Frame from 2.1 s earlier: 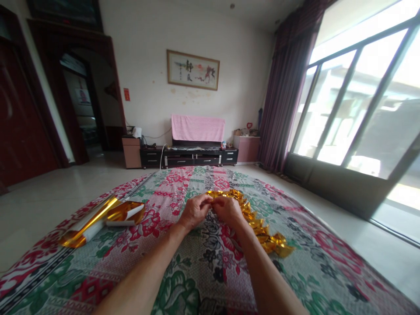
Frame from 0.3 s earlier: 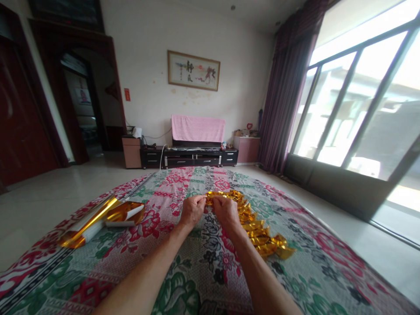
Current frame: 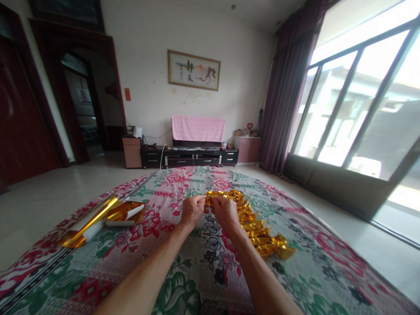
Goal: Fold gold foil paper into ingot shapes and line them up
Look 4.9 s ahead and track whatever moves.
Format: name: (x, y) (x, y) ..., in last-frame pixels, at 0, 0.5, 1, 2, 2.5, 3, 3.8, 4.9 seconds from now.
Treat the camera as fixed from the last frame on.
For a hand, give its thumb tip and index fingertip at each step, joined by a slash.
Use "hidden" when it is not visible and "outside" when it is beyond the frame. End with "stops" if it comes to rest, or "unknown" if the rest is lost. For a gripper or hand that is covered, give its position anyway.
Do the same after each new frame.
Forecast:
folded gold foil ingot: (209, 202) (209, 203) (208, 202) (209, 201) (211, 202) (212, 203) (220, 206) (219, 205)
left hand: (204, 198)/(207, 196) (204, 200)/(208, 197) (204, 198)/(208, 196) (205, 196)/(208, 193) (205, 199)/(207, 195) (204, 205)/(208, 205) (208, 207)/(213, 208) (206, 207)/(213, 200)
right hand: (214, 199)/(211, 208) (216, 200)/(212, 209) (215, 200)/(211, 209) (215, 200)/(210, 206) (219, 201)/(214, 208) (222, 196)/(216, 203) (236, 193)/(231, 189) (233, 193)/(228, 190)

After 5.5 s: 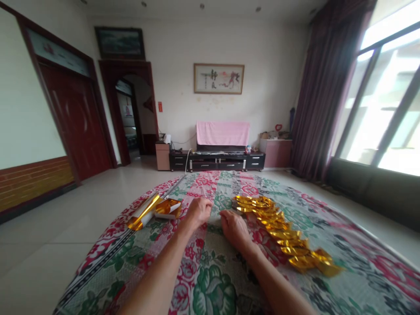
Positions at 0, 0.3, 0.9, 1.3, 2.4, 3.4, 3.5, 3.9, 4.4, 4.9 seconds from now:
gold foil sheet with white back: (168, 207) (170, 206) (175, 206) (175, 205) (175, 204) (171, 186) (172, 185) (209, 207) (215, 209) (219, 221)
left hand: (208, 207)/(214, 207) (178, 199)/(179, 195) (173, 204)/(170, 204) (178, 204)/(172, 205) (178, 196)/(167, 202) (177, 185)/(170, 192) (178, 183)/(172, 191) (212, 212)/(206, 215) (215, 210)/(216, 210) (216, 215)/(217, 211)
right hand: (224, 217)/(219, 216) (208, 213)/(202, 215) (194, 219)/(187, 219) (194, 220)/(187, 220) (194, 221)/(187, 217) (180, 233)/(175, 211) (183, 226)/(179, 209) (218, 199)/(208, 204) (218, 210)/(217, 201) (225, 218)/(223, 206)

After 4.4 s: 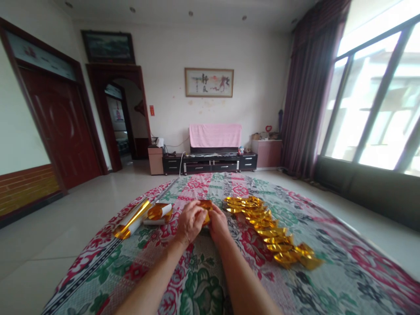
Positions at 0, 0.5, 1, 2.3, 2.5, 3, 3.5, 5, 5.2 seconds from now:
gold foil sheet with white back: (205, 212) (209, 223) (208, 229) (208, 220) stops
left hand: (204, 212)/(205, 212) (206, 218)/(208, 213) (208, 222)/(210, 217) (206, 220)/(207, 210) (206, 218)/(207, 207) (208, 220)/(209, 208) (207, 217)/(207, 209) (207, 212)/(206, 209) (207, 212)/(206, 205)
right hand: (208, 212)/(207, 203) (214, 220)/(213, 208) (217, 226)/(212, 219) (214, 221)/(213, 211) (215, 219)/(214, 212) (214, 221)/(212, 211) (214, 220)/(211, 214) (217, 216)/(217, 209) (217, 215)/(216, 208)

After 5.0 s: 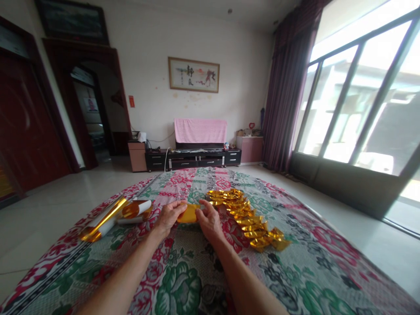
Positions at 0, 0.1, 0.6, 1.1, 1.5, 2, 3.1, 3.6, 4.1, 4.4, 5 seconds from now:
right hand: (197, 209)/(198, 202) (198, 208)/(198, 202) (204, 216)/(201, 199) (196, 211)/(191, 209) (201, 206)/(197, 203) (199, 206)/(197, 208) (202, 205)/(199, 204) stops

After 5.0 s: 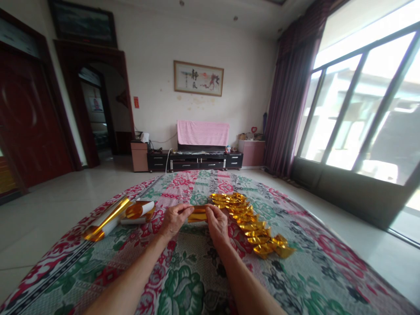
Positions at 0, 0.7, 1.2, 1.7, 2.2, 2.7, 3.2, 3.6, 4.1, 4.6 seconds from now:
gold foil sheet with white back: (198, 214) (198, 214) (198, 215) (197, 220) (198, 223) stops
left hand: (192, 208)/(194, 207) (192, 208)/(195, 207) (193, 209)/(196, 208) (192, 216)/(193, 219) (191, 218)/(192, 220) (191, 218)/(191, 219) (191, 220)/(192, 221) (191, 223)/(192, 221) (190, 222)/(193, 222) (185, 220)/(193, 223)
right hand: (208, 207)/(204, 206) (209, 208)/(205, 206) (209, 207)/(205, 206) (208, 215)/(203, 215) (206, 218)/(204, 221) (206, 218)/(206, 219) (207, 219)/(205, 222) (203, 224)/(204, 223) (207, 224)/(203, 224) (208, 223)/(203, 227)

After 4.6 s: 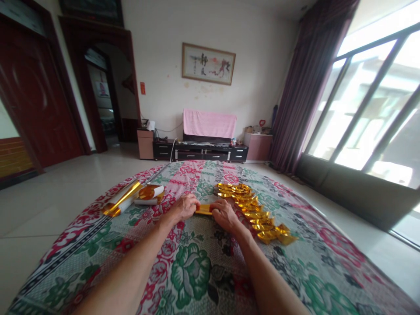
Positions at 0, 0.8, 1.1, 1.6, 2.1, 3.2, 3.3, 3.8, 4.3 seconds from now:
gold foil sheet with white back: (204, 209) (203, 210) (204, 210) (207, 202) (206, 202) (203, 198) stops
left hand: (193, 205)/(200, 208) (196, 206)/(199, 205) (198, 205)/(204, 204) (202, 198)/(206, 197) (204, 197)/(207, 191) (203, 191)/(205, 189) (203, 191)/(204, 189) (204, 189)/(205, 188) (204, 187)/(204, 186)
right hand: (215, 209)/(209, 212) (213, 208)/(211, 208) (214, 206)/(211, 207) (213, 198)/(213, 192) (212, 196)/(211, 193) (211, 195)/(207, 195) (211, 195)/(207, 194) (210, 196)/(206, 199) (206, 199)/(204, 203)

